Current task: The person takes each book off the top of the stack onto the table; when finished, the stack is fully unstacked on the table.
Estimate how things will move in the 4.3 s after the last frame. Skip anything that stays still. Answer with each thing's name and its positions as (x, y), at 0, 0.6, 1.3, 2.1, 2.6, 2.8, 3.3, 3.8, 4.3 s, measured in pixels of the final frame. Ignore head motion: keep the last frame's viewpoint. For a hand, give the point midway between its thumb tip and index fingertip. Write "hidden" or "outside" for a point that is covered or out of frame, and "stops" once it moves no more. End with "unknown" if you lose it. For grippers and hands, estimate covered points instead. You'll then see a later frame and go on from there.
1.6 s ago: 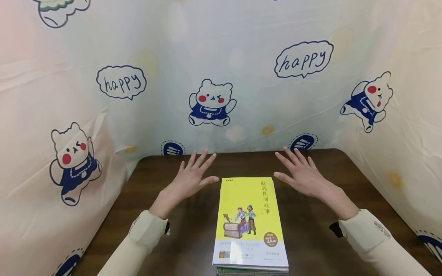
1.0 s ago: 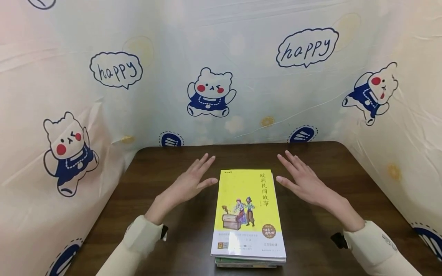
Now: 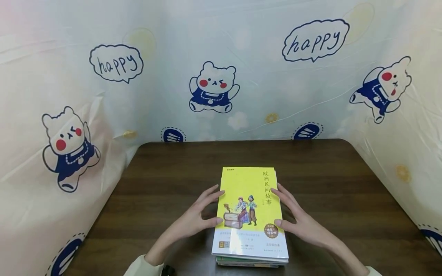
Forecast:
yellow illustrated book: (249, 209) (249, 209) (249, 209) (243, 208) (241, 206) (240, 205) (227, 199) (216, 190) (200, 173)
left hand: (218, 207) (218, 210) (217, 211) (213, 207) (218, 210) (216, 210) (202, 207) (191, 195) (175, 179)
right hand: (267, 205) (272, 213) (274, 214) (268, 216) stops

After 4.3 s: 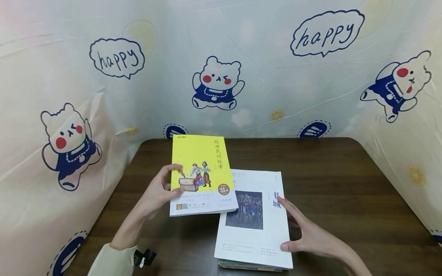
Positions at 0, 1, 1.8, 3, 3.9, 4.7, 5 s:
yellow illustrated book: (202, 173) (187, 161) (169, 159) (165, 157) hidden (166, 159) (165, 159)
left hand: (176, 179) (163, 161) (150, 159) (145, 158) unknown

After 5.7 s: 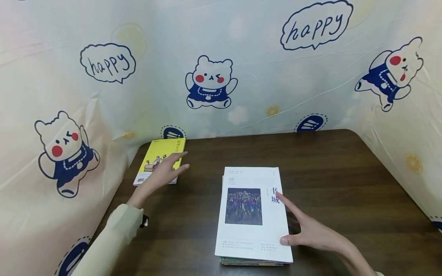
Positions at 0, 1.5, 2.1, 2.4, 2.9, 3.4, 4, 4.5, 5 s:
white magazine with dark picture: (253, 211) (253, 211) (252, 210) (251, 210) (246, 211) (246, 211) (246, 209) (243, 207) (236, 200)
left hand: (181, 159) (222, 210) (221, 211) (220, 212) (219, 213) (216, 213) (216, 214) (214, 211) (208, 204)

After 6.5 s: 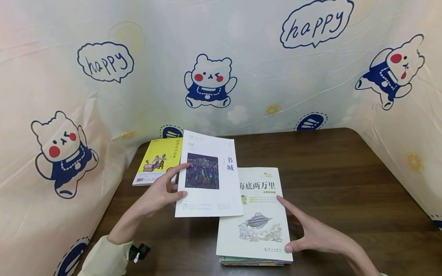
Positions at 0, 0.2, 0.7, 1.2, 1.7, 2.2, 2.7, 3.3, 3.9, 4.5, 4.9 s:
white magazine with dark picture: (209, 173) (206, 171) (199, 162) (194, 157) (190, 152) (190, 151) (192, 153) (195, 156) (197, 157) (201, 159) (201, 160)
left hand: (183, 180) (181, 177) (173, 168) (168, 161) (166, 156) (167, 153) (170, 154) (173, 155) (177, 157) (181, 160) (181, 163)

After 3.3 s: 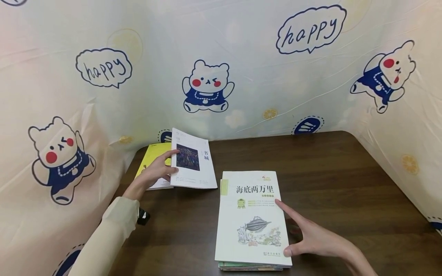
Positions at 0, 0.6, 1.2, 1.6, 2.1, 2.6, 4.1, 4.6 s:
left hand: (171, 160) (175, 161) (179, 165) (179, 167) (176, 169) (177, 172) (187, 169) (187, 168)

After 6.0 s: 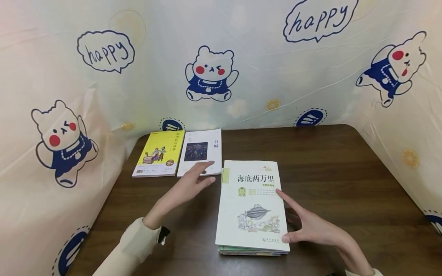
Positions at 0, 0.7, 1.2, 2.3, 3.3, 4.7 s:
left hand: (208, 170) (217, 189) (222, 197) (224, 208) (221, 208) (218, 207)

